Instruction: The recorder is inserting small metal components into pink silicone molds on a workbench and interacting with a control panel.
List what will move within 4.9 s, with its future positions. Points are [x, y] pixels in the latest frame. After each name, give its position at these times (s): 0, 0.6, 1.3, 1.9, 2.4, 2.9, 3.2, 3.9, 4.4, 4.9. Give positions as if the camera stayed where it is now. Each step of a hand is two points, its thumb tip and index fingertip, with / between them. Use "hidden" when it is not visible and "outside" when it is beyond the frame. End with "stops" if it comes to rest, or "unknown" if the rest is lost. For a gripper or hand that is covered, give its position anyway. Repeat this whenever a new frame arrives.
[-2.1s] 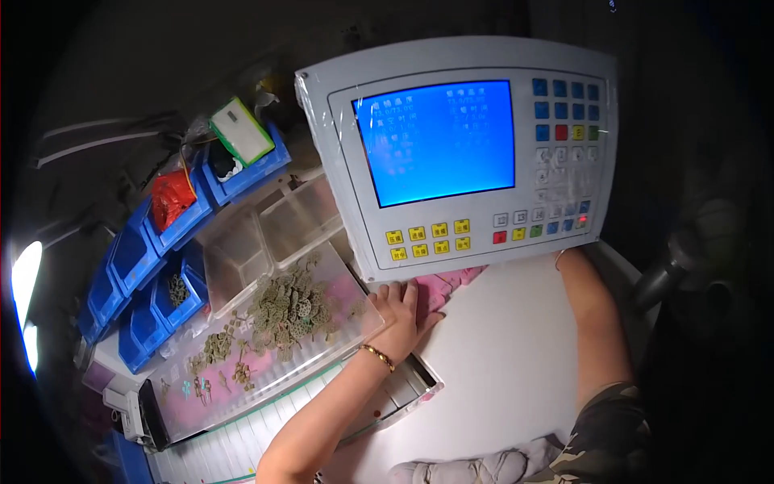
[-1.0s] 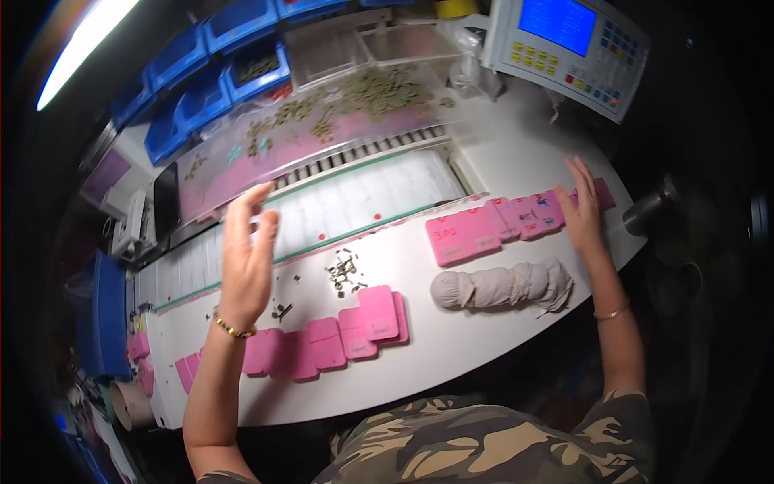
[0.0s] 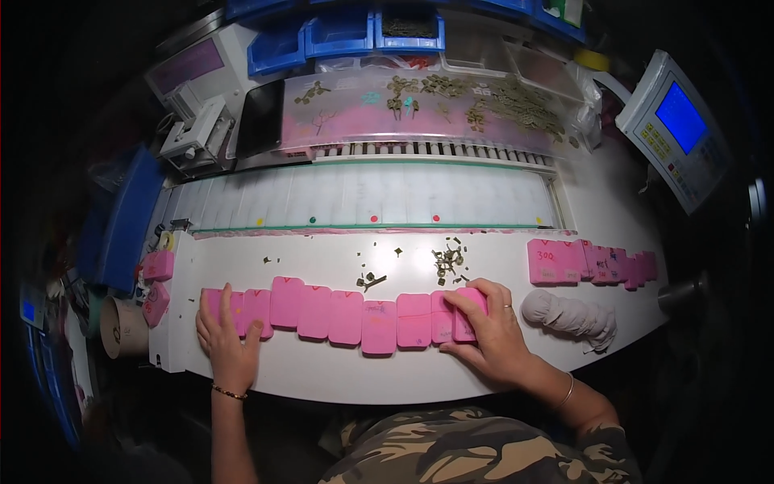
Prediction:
pink silicone mold with orange cavity: [468, 313] [468, 323] [467, 325] [467, 324] [479, 315] [501, 330] [497, 332] [495, 331] [485, 263] [495, 260]
pink silicone mold: [213, 307] [208, 310] hidden hidden [242, 329] [247, 265] stops
pink silicone mold: [236, 312] [227, 316] [227, 316] [232, 313] [259, 333] [253, 340] [250, 344] [273, 347] [267, 272] [270, 269]
pink silicone mold: [256, 313] [256, 314] [254, 314] [255, 313] [284, 330] [309, 360] [309, 360] [302, 349] [294, 272] [295, 266]
pink silicone mold: [285, 301] [285, 302] [284, 304] [284, 304] [314, 316] [342, 347] [342, 347] [335, 339] [326, 257] [326, 255]
pink silicone mold: [314, 311] [313, 311] [312, 310] [312, 310] [346, 323] [370, 354] [370, 354] [367, 353] [357, 266] [355, 260]
pink silicone mold: [345, 317] [342, 331] [342, 331] [342, 331] [379, 341] [408, 373] [408, 373] [403, 372] [389, 288] [391, 276]
pink silicone mold: [379, 327] [376, 329] [376, 329] [376, 329] [412, 331] [440, 357] [440, 357] [435, 354] [423, 273] [428, 257]
pink silicone mold: [414, 319] [411, 322] [411, 322] [411, 322] [444, 322] [471, 342] [468, 344] [465, 343] [455, 268] [453, 248]
pink silicone mold: [443, 317] [434, 320] [438, 317] [441, 316] hidden hidden hidden hidden hidden [482, 247]
left hand: [256, 325]/[225, 290] [467, 282]/[480, 268] [325, 259]/[335, 249] [263, 318]/[241, 266] [294, 349]/[256, 306] [359, 315]/[372, 288] [341, 272]/[351, 257] [302, 379]/[275, 325] [314, 298]/[289, 248] [383, 300]/[357, 227]
right hand: [446, 349]/[453, 293] [452, 355]/[452, 309] [453, 357]/[453, 312] [452, 362]/[457, 302] [459, 358]/[467, 300] [474, 371]/[489, 315] [464, 377]/[483, 317] [456, 375]/[482, 316] [442, 297]/[472, 242] [492, 289]/[505, 217]

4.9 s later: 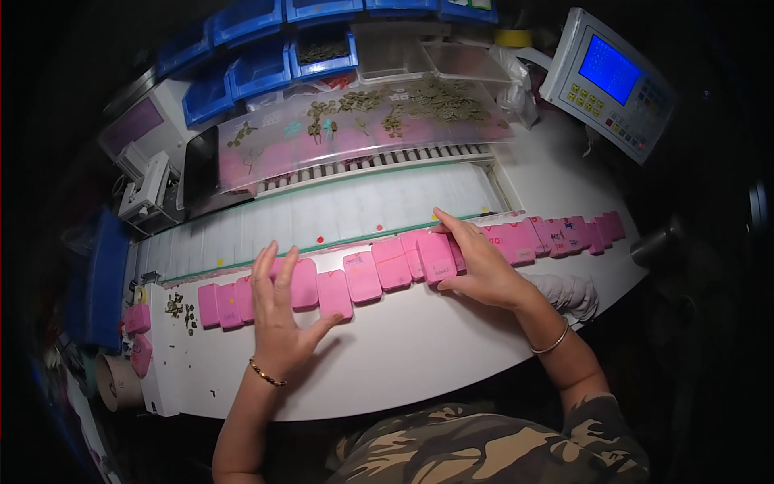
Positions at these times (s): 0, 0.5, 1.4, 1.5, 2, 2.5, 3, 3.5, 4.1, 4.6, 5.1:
pink silicone mold with orange cavity: [437, 257] [430, 290] [430, 303] [426, 293] [422, 286] [382, 327] [383, 323] [382, 319] stops
small olive branched casting: hidden hidden hidden [431, 295] [410, 298] [388, 301] [377, 307] [378, 303] hidden hidden hidden
left hand: [337, 315]/[294, 252] [432, 299]/[435, 260] [426, 334]/[431, 267] [427, 320]/[425, 258] [437, 317]/[407, 279] [365, 265]/[401, 275] [371, 276]/[373, 291] [368, 270]/[375, 286] [361, 272]/[369, 281] stops
right hand: [442, 286]/[439, 213] [436, 321]/[439, 251] [435, 326]/[429, 279] [439, 314]/[433, 265] [438, 284]/[423, 256] [387, 347]/[380, 266] [400, 304]/[392, 286] [402, 302]/[398, 289] [384, 303]/[378, 283] stops

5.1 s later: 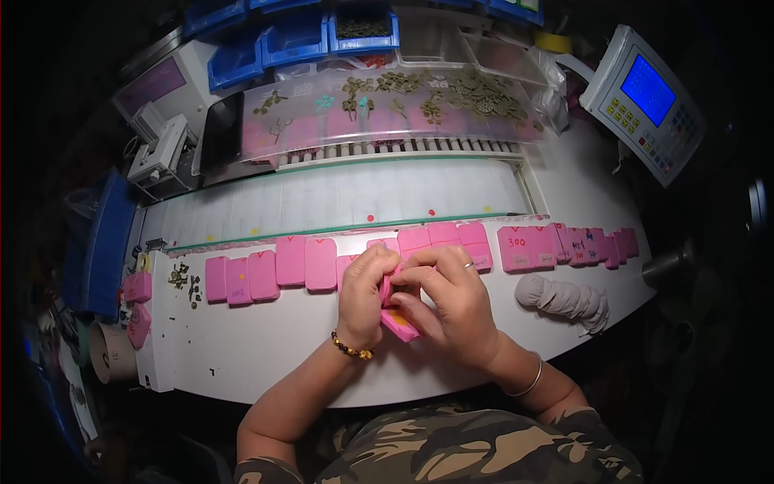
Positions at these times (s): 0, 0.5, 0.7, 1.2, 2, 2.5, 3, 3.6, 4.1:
pink silicone mold with orange cavity: [395, 312] [398, 315] [396, 312] [396, 302] [397, 305] [398, 306] [397, 305] [391, 292] [404, 329]
orange and pink mold insert: hidden hidden hidden hidden hidden hidden hidden [421, 261] [439, 294]
small olive branched casting: hidden hidden hidden [394, 284] [393, 290] [397, 289] [399, 292] [425, 259] [438, 287]
left hand: [384, 255]/[394, 270] [392, 257]/[397, 273] [388, 255]/[393, 271] [380, 244]/[389, 257] [383, 249]/[386, 256] [390, 250]/[397, 258] [385, 248]/[388, 248] [373, 234]/[382, 242] [425, 276]/[427, 273]
right hand: [406, 296]/[404, 278] [409, 294]/[413, 282] [408, 297]/[411, 287] [422, 281]/[425, 260] [416, 286]/[418, 281] [425, 284]/[423, 279] [423, 294]/[421, 285] [447, 253]/[452, 244] [448, 270]/[448, 253]

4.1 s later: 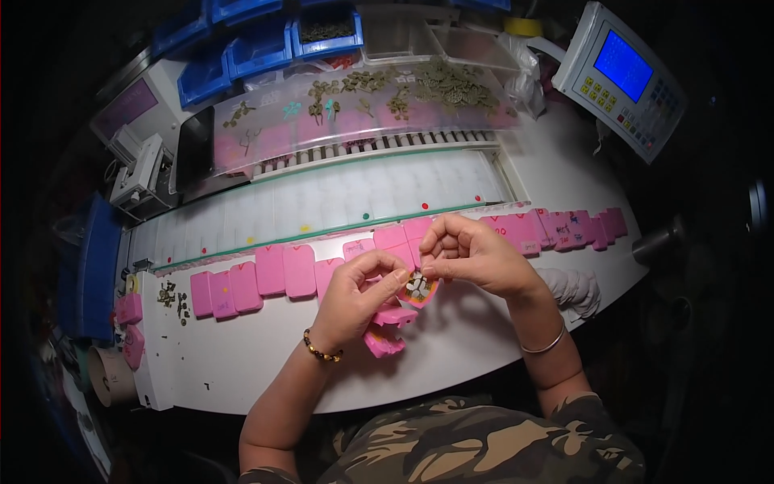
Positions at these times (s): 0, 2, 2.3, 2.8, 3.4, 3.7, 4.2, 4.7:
pink silicone mold with orange cavity: [387, 329] [396, 320] [398, 316] stops
orange and pink mold insert: [418, 292] [409, 281] [403, 275] [398, 270] [406, 265] [412, 260] [397, 263] [398, 272]
small olive branched casting: [417, 284] [405, 276] [401, 269] [392, 264] [396, 262] [387, 259] stops
left hand: [403, 275]/[406, 272] [398, 271]/[397, 271] [393, 268]/[392, 267] [383, 260]/[382, 260] [395, 268]/[394, 268] [388, 260]/[390, 264] [387, 261]/[389, 261] [378, 255]/[384, 258]
right hand: [426, 267]/[424, 250] [414, 253]/[408, 256] [417, 251]/[408, 252] [418, 250]/[408, 249] [416, 259]/[412, 253] [424, 256]/[419, 248] [412, 267]/[411, 254] [407, 280]/[406, 262]

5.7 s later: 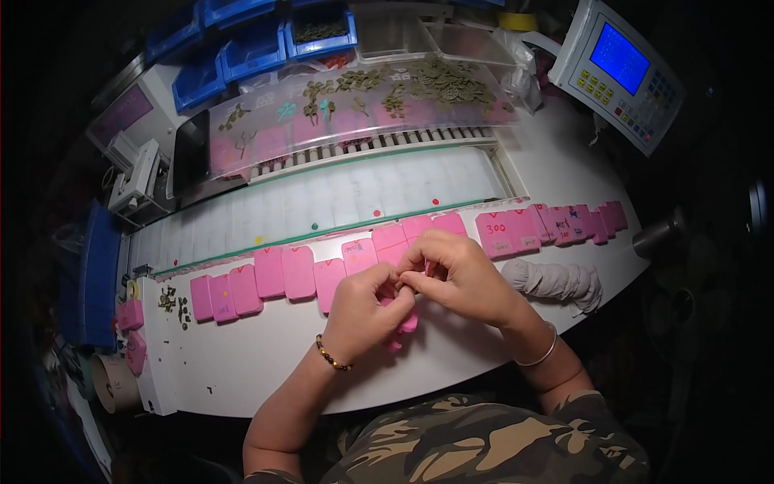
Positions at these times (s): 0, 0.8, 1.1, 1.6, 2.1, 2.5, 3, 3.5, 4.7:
pink silicone mold with orange cavity: [402, 329] [403, 322] [397, 322] [397, 328] [395, 329] [395, 323] [397, 327] [396, 323] [407, 348]
small olive branched casting: [413, 285] [412, 279] [399, 270] [406, 265] [412, 283] [409, 276] [414, 284] [417, 287] hidden
left hand: [408, 289]/[405, 288] [405, 283]/[400, 278] [401, 277]/[397, 275] [406, 277]/[403, 268] [404, 279]/[405, 275] [401, 273]/[402, 271] [405, 283]/[404, 279] [407, 282]/[408, 280] [425, 321]/[426, 315]
right hand: [408, 277]/[408, 269] [421, 275]/[423, 267] [430, 248]/[435, 247] [417, 260]/[418, 261] [417, 270]/[421, 268] [420, 259]/[420, 253] [416, 278]/[421, 270] [419, 275]/[424, 269] [423, 98]/[426, 100]

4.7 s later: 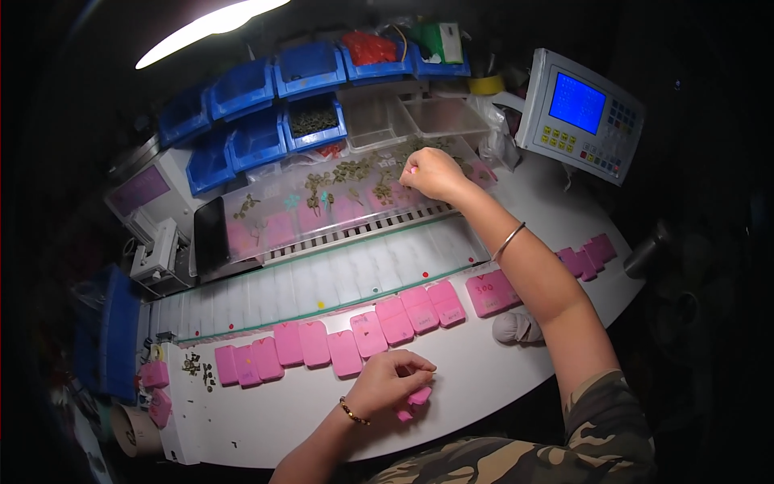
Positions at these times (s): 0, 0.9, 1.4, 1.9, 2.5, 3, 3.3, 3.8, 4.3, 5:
pink silicone mold with orange cavity: [414, 401] [380, 370] [382, 371] [378, 360] [380, 327] [393, 333] [407, 334] [423, 365] [392, 319] [344, 337]
rolled gray cloth pouch: [520, 328] [520, 328] [520, 328] [520, 328] [520, 328] [549, 323] [545, 334] [483, 329] [477, 349] [513, 333]
left hand: [428, 375]/[429, 370] [367, 321]/[381, 331] [371, 323]/[384, 332] [358, 313]/[378, 325] [353, 291]/[405, 301] [361, 283]/[414, 293] [378, 285]/[425, 292] [392, 298]/[435, 306] [358, 297]/[391, 277] [289, 305]/[333, 293]
right hand: [407, 179]/[410, 180] [425, 302]/[412, 300] [417, 317]/[412, 302] [413, 395]/[397, 369] [407, 384]/[385, 369] [532, 341]/[516, 317] [535, 345]/[509, 322] [461, 344]/[432, 321] [459, 374]/[424, 351] [498, 345]/[471, 325]

